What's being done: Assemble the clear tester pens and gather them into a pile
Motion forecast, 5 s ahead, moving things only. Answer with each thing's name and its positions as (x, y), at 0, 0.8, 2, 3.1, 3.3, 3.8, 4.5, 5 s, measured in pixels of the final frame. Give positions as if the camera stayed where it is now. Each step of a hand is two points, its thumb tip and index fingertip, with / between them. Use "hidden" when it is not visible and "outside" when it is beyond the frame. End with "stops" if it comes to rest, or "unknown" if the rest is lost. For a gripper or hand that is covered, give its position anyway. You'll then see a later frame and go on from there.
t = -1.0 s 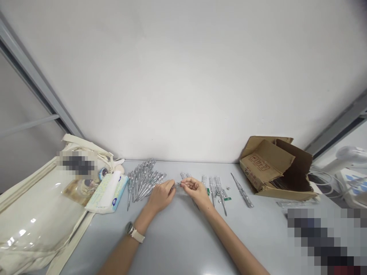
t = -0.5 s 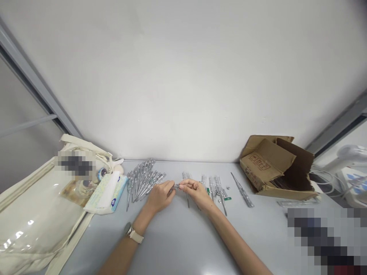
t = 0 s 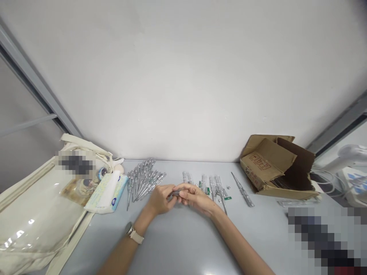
left hand: (173, 195)/(175, 198) (176, 191)/(177, 196) (182, 188)/(183, 193) (181, 193)/(181, 196) (182, 195)/(176, 191) (181, 193)/(182, 193) (182, 195)/(176, 191) (181, 189)/(182, 196)
right hand: (180, 193)/(175, 191) (183, 193)/(179, 193) (188, 188)/(184, 191) (189, 189)/(185, 192) (188, 186)/(181, 188) (187, 190)/(184, 195) (186, 188)/(179, 189) (187, 192)/(183, 195)

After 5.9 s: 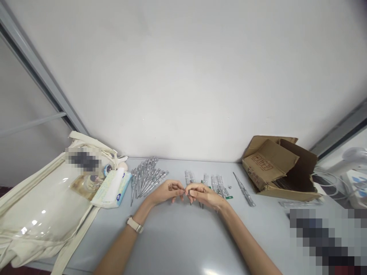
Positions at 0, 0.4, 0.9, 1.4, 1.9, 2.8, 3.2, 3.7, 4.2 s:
clear tester pen: (179, 190) (179, 188) (180, 189) (181, 189) (180, 188) (180, 188) (177, 183) (176, 189) (178, 190)
clear tester pen in plastic sleeve: (245, 191) (245, 191) (245, 191) (245, 191) (245, 191) (245, 191) (245, 191) (241, 186) (207, 197)
left hand: (185, 191)/(184, 193) (185, 193)/(177, 190) (184, 186)/(184, 193) (186, 193)/(180, 190) (186, 193)/(178, 189) (185, 194)/(181, 190) (183, 183)/(181, 186) (179, 180)/(175, 192) (180, 181)/(173, 192)
right hand: (191, 191)/(186, 195) (190, 187)/(183, 185) (190, 190)/(185, 190) (190, 189)/(185, 188) (189, 187)/(185, 187) (191, 190)/(185, 184) (219, 173)/(214, 174) (236, 190)/(233, 183) (219, 205)/(208, 195)

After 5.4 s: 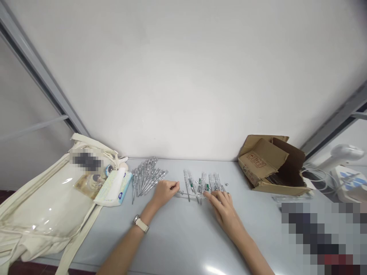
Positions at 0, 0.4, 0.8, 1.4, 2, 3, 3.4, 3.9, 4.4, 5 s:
clear tester pen: (177, 190) (174, 187) (171, 176) (165, 174) (159, 180) (159, 180) (159, 180) hidden hidden hidden
clear tester pen: (187, 185) (187, 185) (187, 185) (187, 185) (180, 183) (176, 191) (172, 182) (168, 186) stops
clear tester pen in plastic sleeve: (198, 196) (219, 189) (229, 185) (242, 179) (245, 181) stops
small green circuit insert: hidden hidden hidden hidden (199, 188) hidden hidden hidden (195, 185) (186, 185)
left hand: (178, 183)/(173, 194) (176, 179)/(171, 190) (173, 177)/(174, 177) (171, 178)/(175, 174) (178, 187)/(185, 189) (181, 190)/(182, 181) (180, 183)/(178, 183) stops
right hand: (215, 201)/(204, 194) (223, 195)/(217, 186) unknown

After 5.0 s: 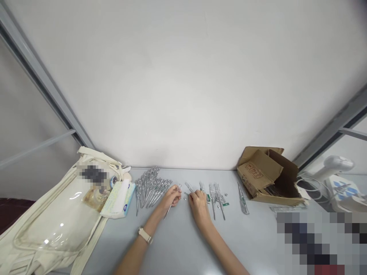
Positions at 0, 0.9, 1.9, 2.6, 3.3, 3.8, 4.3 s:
left hand: (181, 194)/(180, 193) (182, 189)/(182, 191) (184, 192)/(184, 194) (184, 192)/(182, 194) (184, 192)/(182, 194) (185, 193)/(183, 196) (187, 197)/(190, 204)
right hand: (192, 195)/(188, 200) (187, 195)/(185, 193) (193, 192)/(192, 190) (191, 194)/(191, 194) (188, 196)/(189, 193) (189, 195)/(190, 195) (195, 191)/(196, 192)

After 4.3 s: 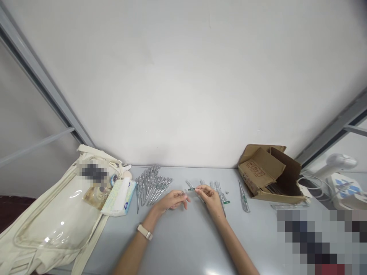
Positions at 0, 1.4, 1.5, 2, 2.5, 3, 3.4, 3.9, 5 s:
clear tester pen: (177, 200) (170, 198) (167, 194) (170, 197) (176, 201) (177, 202) (175, 200) (172, 193) (173, 199)
small green circuit insert: (192, 189) (187, 194) (178, 200) (180, 195) hidden hidden hidden hidden hidden
left hand: (187, 195)/(190, 202) (177, 188)/(182, 197) (169, 181)/(176, 191) (176, 186)/(182, 194) (184, 194)/(190, 203) (185, 198)/(189, 205) (183, 193)/(182, 204) (176, 182)/(184, 188) (180, 189)/(187, 196)
right hand: (196, 189)/(197, 190) (189, 195)/(187, 198) (185, 201)/(181, 200) (185, 199)/(183, 199) (192, 191)/(191, 190) (189, 194)/(189, 195) (188, 197)/(186, 191) (187, 199)/(184, 199) (187, 199)/(187, 201)

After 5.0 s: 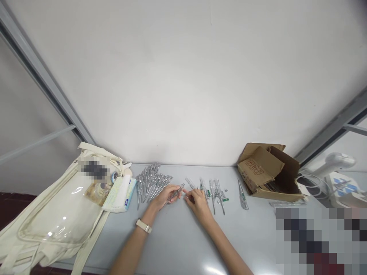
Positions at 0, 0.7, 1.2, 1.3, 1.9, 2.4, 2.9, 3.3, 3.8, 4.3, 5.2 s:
clear tester pen: (173, 196) (177, 198) (178, 200) (178, 200) (180, 202) (180, 203) (181, 198) (182, 195) stops
small metal end cap: (186, 195) (187, 192) (186, 197) (186, 198) (187, 203) (188, 202) hidden hidden hidden hidden hidden
left hand: (180, 187)/(186, 193) (184, 193)/(183, 196) (185, 202)/(183, 201) (185, 204)/(183, 204) (184, 205)/(182, 203) (183, 204)/(184, 212) (185, 202)/(183, 208) (188, 201)/(190, 196) (185, 197)/(186, 200) (187, 198)/(181, 195) (186, 198)/(182, 196)
right hand: (186, 196)/(186, 198) (190, 191)/(188, 191) (189, 199)/(187, 198) (189, 200)/(186, 198) (190, 200)/(183, 201) (193, 200)/(189, 203) (193, 196)/(189, 197) (194, 191)/(190, 195) (193, 195)/(190, 199) (193, 191)/(188, 192) (193, 192)/(190, 194)

